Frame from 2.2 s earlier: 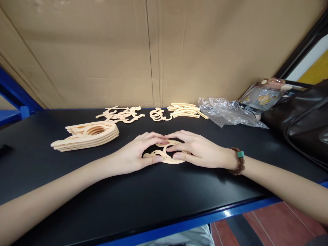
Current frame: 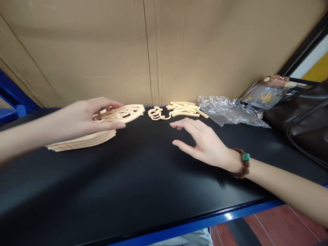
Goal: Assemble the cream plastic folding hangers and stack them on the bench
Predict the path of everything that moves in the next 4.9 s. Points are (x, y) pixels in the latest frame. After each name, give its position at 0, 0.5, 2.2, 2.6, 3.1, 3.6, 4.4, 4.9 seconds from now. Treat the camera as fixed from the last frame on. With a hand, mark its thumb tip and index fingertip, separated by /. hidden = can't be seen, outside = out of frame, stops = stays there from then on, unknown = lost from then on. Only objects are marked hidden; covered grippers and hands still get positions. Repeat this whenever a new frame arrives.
folded cream plastic hanger: (119, 114) (80, 123) (76, 128) stops
left hand: (127, 122)/(122, 108) (82, 127)/(82, 114) (85, 132)/(88, 116) (83, 136)/(88, 119) (86, 138)/(91, 116) unknown
right hand: (175, 143)/(170, 129) (171, 148)/(167, 137) (171, 155)/(165, 139) stops

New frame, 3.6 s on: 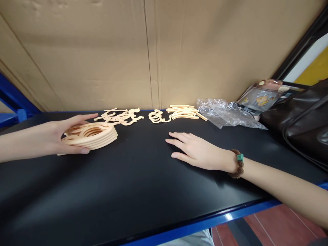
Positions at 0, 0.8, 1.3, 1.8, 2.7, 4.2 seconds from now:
cream notched hanger end piece: hidden hidden hidden hidden (166, 156) (166, 148)
cream notched hanger end piece: hidden hidden hidden (123, 126) (135, 140) (126, 124)
right hand: (173, 157)/(167, 141) (173, 156)/(167, 141) (174, 157)/(167, 142) (173, 157)/(167, 141) (174, 152)/(170, 141) (176, 151)/(171, 148)

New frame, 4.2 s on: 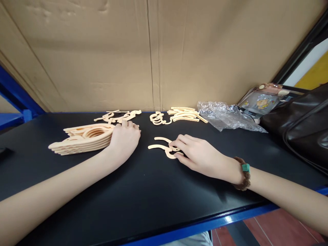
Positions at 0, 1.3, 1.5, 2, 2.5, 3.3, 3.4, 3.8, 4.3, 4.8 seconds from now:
cream hanger hook: hidden hidden hidden (162, 108) (161, 136) (158, 137) (158, 137) (162, 144) (158, 155) (158, 155)
cream hanger arm bar: hidden hidden hidden hidden hidden (181, 120) (179, 120) (168, 131) (169, 140) (166, 141)
cream hanger arm bar: hidden hidden hidden hidden hidden (180, 117) (179, 118) (171, 128) (172, 137) (174, 137)
left hand: (138, 131)/(134, 132) (160, 124)/(165, 124) (164, 120)/(168, 119) (156, 104)/(159, 104) (152, 144)/(153, 148) (158, 145)/(162, 139) (159, 145)/(162, 140) (163, 155)/(164, 144) (156, 143)/(162, 140) (150, 140)/(151, 142)
right hand: (177, 153)/(171, 150) (177, 154)/(172, 151) (178, 154)/(173, 151) (177, 154)/(172, 151) (177, 127)/(171, 120) (183, 119)/(180, 116) (182, 120)/(181, 120) (170, 129)/(177, 131) (174, 145)/(168, 137) (180, 135)/(174, 135)

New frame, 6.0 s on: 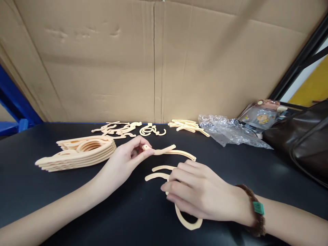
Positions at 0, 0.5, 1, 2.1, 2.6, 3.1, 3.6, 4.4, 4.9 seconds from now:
cream hanger hook: (186, 217) (182, 200) (185, 190) (171, 189) (169, 192) (171, 198) (170, 193) (160, 137) (154, 133)
cream hanger arm bar: (160, 150) (148, 155) (155, 176) (155, 185) (153, 190) (135, 170) (135, 165) (143, 160) (140, 159)
left hand: (155, 147)/(149, 150) (157, 170)/(158, 171) (165, 187)/(158, 184) (171, 194)/(163, 193) (168, 201)/(161, 204) (175, 208)/(164, 200) (171, 187)/(164, 190) (158, 159)/(155, 155) (155, 155)/(154, 151)
right hand: (169, 200)/(171, 195) (178, 198)/(182, 200) (186, 189)/(189, 196) (175, 190)/(173, 192) (175, 195)/(171, 199) (177, 200)/(174, 204) (175, 192)/(172, 194) (186, 156)/(179, 148) (187, 152)/(182, 154)

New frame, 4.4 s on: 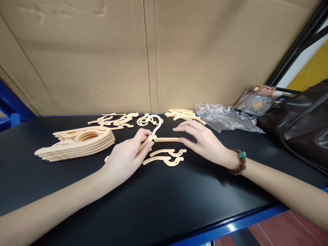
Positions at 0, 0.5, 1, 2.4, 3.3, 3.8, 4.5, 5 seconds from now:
cream hanger hook: (155, 124) (150, 121) (157, 125) (154, 136) (164, 137) (161, 137) (165, 143) (165, 143)
cream hanger arm bar: (139, 144) (137, 144) (139, 147) (134, 168) (143, 171) (141, 172) (138, 174) (138, 173)
cream hanger arm bar: (172, 139) (172, 138) (180, 122) (178, 148) (177, 155) (175, 158) (172, 162) (170, 163)
left hand: (153, 142)/(151, 140) (151, 140)/(150, 137) (155, 143)/(154, 142) (158, 144)/(163, 155) (166, 156)/(169, 154) (165, 157)/(168, 160) (165, 160)/(170, 165) (164, 163)/(166, 168)
right hand: (181, 139)/(174, 132) (182, 136)/(178, 139) (187, 122)/(192, 128) (173, 153)/(174, 153) (173, 160)/(173, 158) (173, 160)/(173, 159) (172, 166)/(172, 162) (171, 166)/(172, 163)

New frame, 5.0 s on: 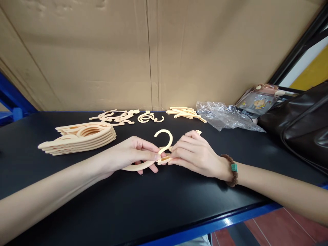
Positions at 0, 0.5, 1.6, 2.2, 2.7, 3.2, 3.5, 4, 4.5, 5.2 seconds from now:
cream hanger hook: (166, 138) (165, 138) (166, 134) (164, 132) (175, 120) (172, 129) (177, 128) (175, 127) (182, 131) (187, 131)
cream hanger arm bar: (139, 167) (140, 167) (142, 163) (142, 160) (159, 137) (162, 138) (165, 138) (162, 140) (173, 147) (173, 146)
cream hanger arm bar: (170, 159) (170, 158) (172, 155) (171, 153) (190, 131) (189, 135) (190, 137) (207, 137) (216, 140) (214, 142)
cream notched hanger end piece: (170, 159) (170, 159) (170, 159) (170, 159) (170, 159) (170, 159) (170, 159) (165, 163) (165, 176) (165, 181)
cream notched hanger end piece: (170, 146) (170, 146) (170, 146) (170, 146) (170, 146) (170, 146) (170, 146) (170, 148) (165, 165) (147, 140)
left hand: (164, 158)/(166, 163) (166, 157)/(165, 163) (165, 153)/(165, 159) (164, 149)/(168, 149) (157, 143)/(158, 135) (149, 139)/(158, 138) (153, 142)/(159, 138) (162, 160)/(167, 158) (167, 168)/(165, 165) (153, 140)/(148, 143)
right hand: (171, 161)/(172, 158) (169, 161)/(174, 158) (171, 158)/(175, 157) (169, 156)/(178, 157) (183, 130)/(185, 131) (183, 135)/(186, 137) (188, 136)/(189, 137) (178, 144)/(173, 141) (175, 150)/(184, 146) (174, 150)/(176, 150)

